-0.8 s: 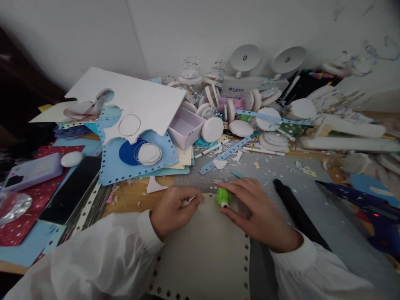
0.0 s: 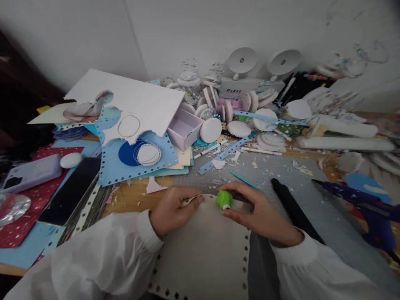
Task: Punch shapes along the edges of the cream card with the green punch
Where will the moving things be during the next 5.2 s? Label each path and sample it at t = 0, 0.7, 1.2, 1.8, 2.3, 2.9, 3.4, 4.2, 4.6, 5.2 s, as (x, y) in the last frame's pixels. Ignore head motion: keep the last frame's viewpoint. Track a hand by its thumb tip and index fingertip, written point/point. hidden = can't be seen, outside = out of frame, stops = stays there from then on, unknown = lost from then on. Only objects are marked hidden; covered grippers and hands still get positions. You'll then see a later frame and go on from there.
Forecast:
green craft punch: (224, 199) (224, 202) (224, 203) (224, 204) (223, 204) (221, 207) (221, 206) (219, 210) (220, 209) (216, 202)
cream card with punched edges: (201, 248) (201, 249) (201, 249) (200, 250) (200, 251) (201, 257) stops
left hand: (206, 198)/(203, 211) (205, 199)/(201, 213) (205, 201)/(204, 214) (205, 202)/(208, 211) (206, 202)/(209, 209) (219, 226)/(222, 196) (227, 221)/(218, 197) (224, 223)/(210, 204) (222, 219)/(212, 206) (221, 215)/(208, 200)
right hand: (224, 210)/(220, 192) (223, 212)/(219, 194) (222, 213)/(218, 195) (221, 217)/(217, 199) (219, 211)/(219, 204) (219, 214)/(219, 206) (219, 212)/(219, 206) (223, 216)/(222, 211) (224, 216)/(221, 212) (220, 209)/(215, 202)

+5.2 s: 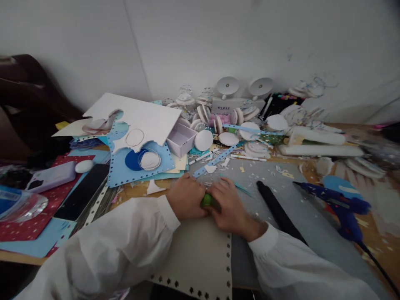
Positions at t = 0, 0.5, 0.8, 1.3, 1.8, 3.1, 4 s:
green craft punch: (207, 200) (206, 199) (206, 197) (216, 186) (219, 182) (213, 199) (211, 200)
cream card with punched edges: (195, 250) (195, 250) (194, 245) (191, 245) (191, 245) (190, 243) (191, 248)
left hand: (211, 211)/(201, 199) (205, 208)/(201, 197) (193, 195)/(194, 202) (191, 197)/(193, 204) (191, 198)/(193, 204) (191, 195)/(197, 200) (216, 218)/(206, 198)
right hand: (210, 206)/(205, 199) (204, 206)/(201, 195) (205, 204)/(202, 192) (215, 186)/(211, 186) (220, 183)/(212, 182) (209, 206)/(208, 199) (211, 207)/(208, 200)

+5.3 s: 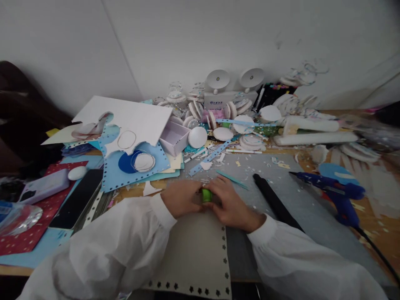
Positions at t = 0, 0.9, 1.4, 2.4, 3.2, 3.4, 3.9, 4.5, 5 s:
green craft punch: (206, 195) (202, 204) (199, 210) (204, 197) (206, 198) (207, 198) (209, 194) stops
cream card with punched edges: (191, 247) (189, 253) (191, 258) (183, 249) (183, 247) (184, 246) (187, 244) (190, 243) (192, 239)
left hand: (205, 207)/(203, 196) (209, 215)/(199, 202) (202, 220)/(195, 209) (191, 202)/(181, 212) (193, 202)/(185, 211) (193, 201)/(186, 211) (197, 211)/(199, 192) (198, 193)/(197, 201) (214, 216)/(208, 185)
right hand: (206, 203)/(202, 193) (200, 211)/(202, 202) (203, 214)/(202, 202) (206, 205)/(200, 188) (203, 211)/(202, 195) (203, 209)/(204, 195) (204, 202)/(207, 191) stops

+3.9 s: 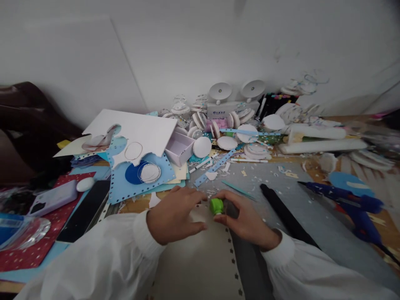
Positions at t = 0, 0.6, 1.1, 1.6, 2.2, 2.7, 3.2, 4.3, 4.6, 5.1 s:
green craft punch: (216, 206) (217, 206) (216, 205) (217, 202) (216, 205) (217, 205) (221, 203) (207, 203) (200, 204) (199, 198)
cream card with punched edges: (195, 260) (198, 259) (200, 255) (200, 255) (200, 255) (200, 255) (198, 247) (202, 235) (199, 239) (205, 242)
left hand: (205, 224)/(207, 204) (206, 205)/(205, 213) (223, 231)/(215, 197) (225, 225)/(215, 203) (223, 226)/(212, 204) (220, 222)/(212, 203) (205, 206)/(202, 207) (212, 213)/(205, 208) (206, 211)/(203, 210) (203, 210)/(206, 203)
right hand: (212, 214)/(214, 203) (213, 215)/(214, 201) (213, 212)/(213, 201) (216, 211)/(214, 199) (217, 212)/(212, 202) (219, 213)/(213, 201) (215, 208)/(215, 201) (209, 217)/(203, 203) (213, 227)/(201, 202) (228, 196)/(223, 184)

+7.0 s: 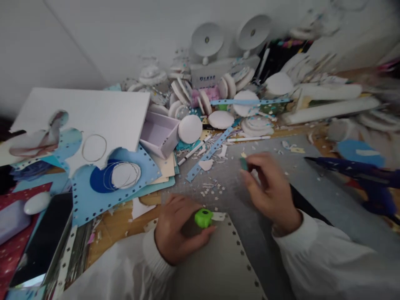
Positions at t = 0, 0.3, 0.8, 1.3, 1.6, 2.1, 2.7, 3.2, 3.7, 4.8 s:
green craft punch: (203, 218) (201, 206) (223, 196) (244, 178) stops
cream card with punched edges: (209, 268) (211, 277) (218, 271) (192, 268) (204, 290) (212, 277) (214, 282) (212, 280) (210, 280) (217, 277)
left hand: (213, 224)/(208, 212) (214, 217)/(204, 212) (212, 221)/(205, 219) (206, 213)/(207, 222) (247, 238)/(239, 237) (184, 233)/(187, 234) (195, 231)/(204, 233) (184, 240)/(195, 226) (180, 252)/(194, 233) (221, 264)/(214, 228)
right hand: (243, 171)/(239, 166) (230, 205)/(217, 188) (232, 221)/(231, 203) (247, 199)/(237, 186) (248, 249)/(232, 231) (305, 253)/(282, 230) (225, 229)/(219, 229) (232, 241)/(217, 229) (236, 243)/(219, 231) (237, 256)/(212, 232)

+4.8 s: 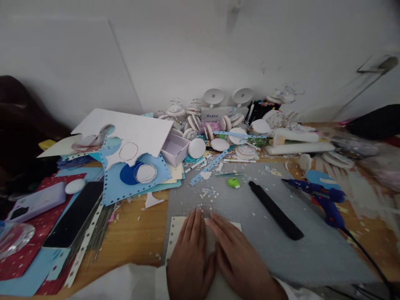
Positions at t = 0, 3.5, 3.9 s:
cream card with punched edges: (208, 258) (183, 257) (183, 259)
left hand: (212, 252)/(209, 218) (201, 265)/(208, 221) (205, 271)/(208, 221)

